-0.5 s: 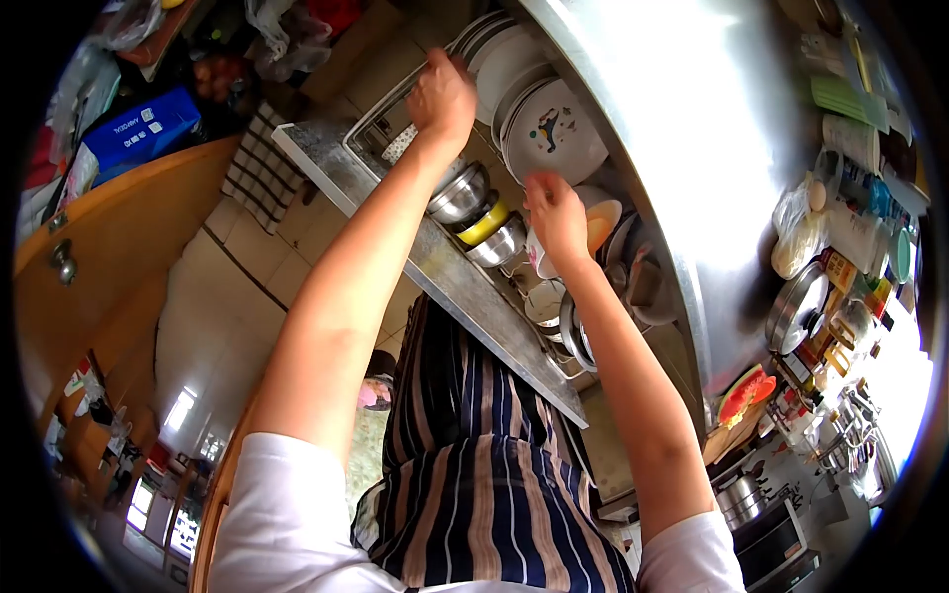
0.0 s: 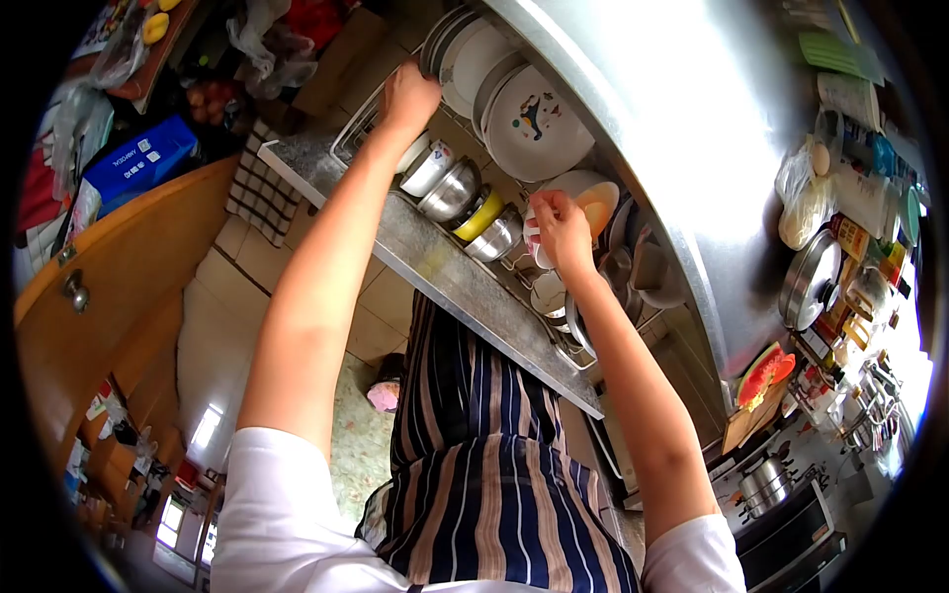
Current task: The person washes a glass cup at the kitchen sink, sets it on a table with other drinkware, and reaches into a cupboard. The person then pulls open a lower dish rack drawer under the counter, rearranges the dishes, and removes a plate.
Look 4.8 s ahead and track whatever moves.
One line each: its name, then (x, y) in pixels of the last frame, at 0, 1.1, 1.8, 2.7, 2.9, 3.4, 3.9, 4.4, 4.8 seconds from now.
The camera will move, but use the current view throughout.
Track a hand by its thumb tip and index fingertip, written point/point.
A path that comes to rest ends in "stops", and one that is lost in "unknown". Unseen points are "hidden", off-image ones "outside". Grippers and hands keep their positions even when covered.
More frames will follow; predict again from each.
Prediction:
white plate with red floral pattern: (436, 44) (398, 71) (751, 346) (835, 480) (850, 463) hidden hidden hidden hidden
metal dish rack drawer: (474, 219) (474, 219) (562, 299) hidden hidden hidden hidden hidden hidden
left hand: (426, 73)/(418, 62) (365, 65)/(345, 74) (762, 361)/(730, 323) unknown
right hand: (535, 200)/(534, 201) (595, 243)/(582, 242) (676, 319)/(665, 311) (728, 331)/(717, 321) (718, 323)/(707, 313) (647, 158)/(623, 144) outside unknown

